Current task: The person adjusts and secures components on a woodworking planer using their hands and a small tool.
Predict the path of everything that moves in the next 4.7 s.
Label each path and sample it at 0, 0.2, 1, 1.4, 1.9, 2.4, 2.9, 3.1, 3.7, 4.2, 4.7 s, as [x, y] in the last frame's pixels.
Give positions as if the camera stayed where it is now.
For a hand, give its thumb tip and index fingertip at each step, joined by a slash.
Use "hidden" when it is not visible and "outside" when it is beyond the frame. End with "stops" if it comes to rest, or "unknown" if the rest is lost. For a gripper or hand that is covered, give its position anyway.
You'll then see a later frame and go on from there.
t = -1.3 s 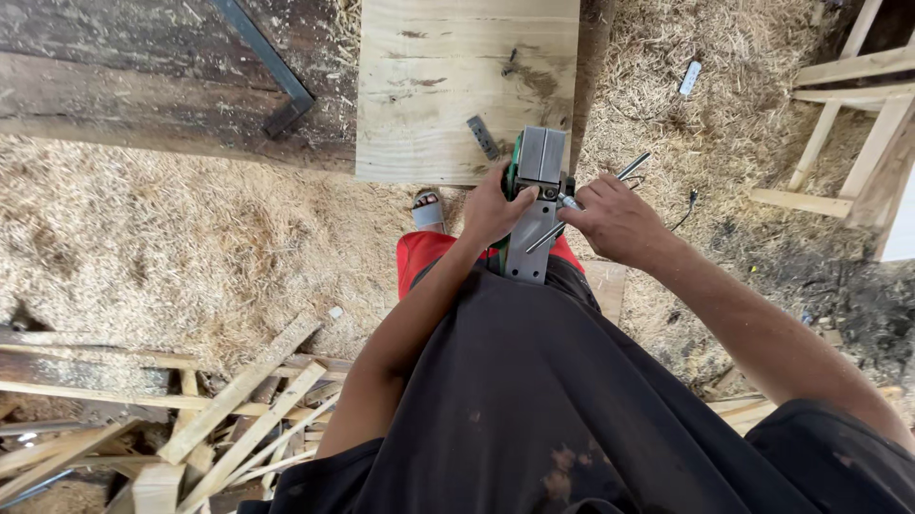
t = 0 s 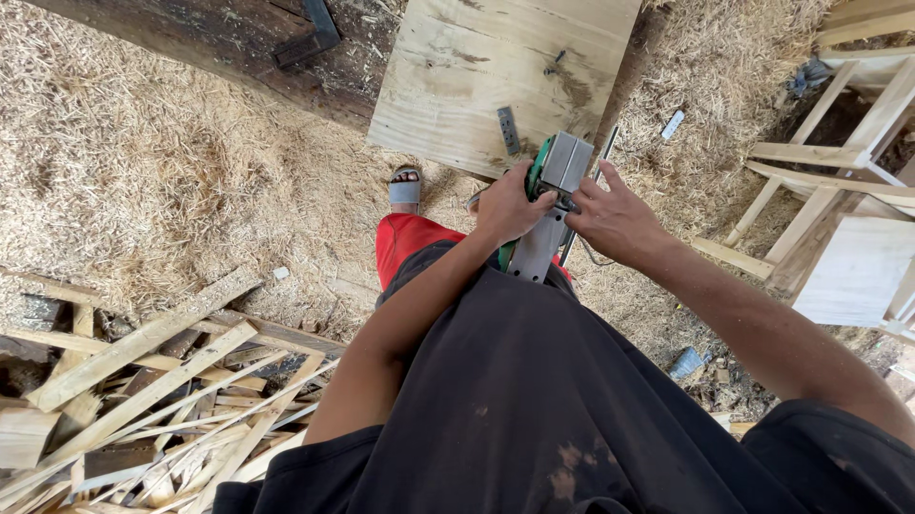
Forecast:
green and silver electric planer: [548, 208] [546, 208] [546, 210] [546, 210] [545, 210] [542, 210] [540, 211] [538, 214] [537, 214] [534, 214] [528, 217]
metal T-handle socket wrench: [585, 201] [582, 201] [585, 210] [579, 213] [576, 214] [563, 219] [559, 198] [550, 194] [547, 203] [555, 207] [537, 196]
left hand: [555, 196]/[529, 162] [554, 197]/[528, 161] [544, 183]/[532, 159] [542, 182]/[532, 160] [539, 184]/[529, 161] [535, 183]/[528, 162] [537, 183]/[531, 161] [537, 185]/[532, 161] [533, 187]/[528, 166] [530, 187]/[525, 169] [523, 188]/[517, 166]
right hand: [585, 223]/[584, 221] [583, 222]/[580, 224] [573, 227]/[569, 217] [570, 221]/[569, 212] [571, 211]/[573, 204] [557, 233]/[553, 224] [556, 221]/[551, 219] [552, 218]/[548, 215] [542, 196]/[544, 194] [555, 220]/[543, 218] [539, 217]/[541, 218]

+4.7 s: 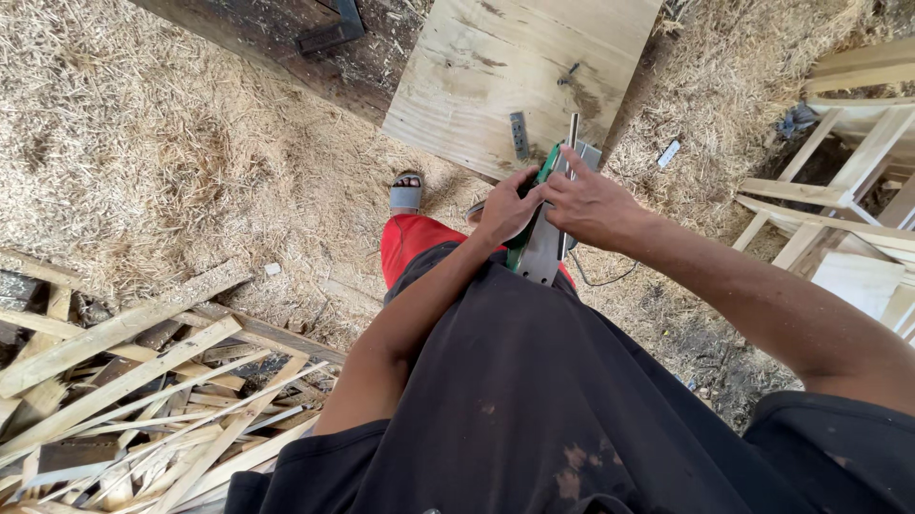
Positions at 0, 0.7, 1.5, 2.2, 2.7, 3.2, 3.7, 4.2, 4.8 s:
green and silver electric planer: [550, 213] [554, 209] [547, 214] [560, 218] [577, 213] [580, 207] [581, 203] [590, 206] [582, 203]
metal T-handle socket wrench: [565, 190] [567, 196] [557, 189] [575, 187] [636, 183] [628, 205] [621, 204] [613, 202] [636, 212]
left hand: [549, 182]/[542, 161] [552, 182]/[552, 165] [548, 182]/[541, 162] [557, 188]/[556, 170] [573, 186]/[563, 168] [581, 185]/[560, 162] [580, 182]/[559, 159] [591, 183]/[570, 159] [582, 181]/[561, 156]
right hand: [565, 211]/[567, 212] [561, 197]/[562, 191] [564, 215]/[566, 213] [580, 223]/[578, 211] [639, 201]/[616, 206] [626, 212]/[608, 218] [616, 214]/[602, 208] [606, 211]/[615, 201] [628, 212]/[633, 198]

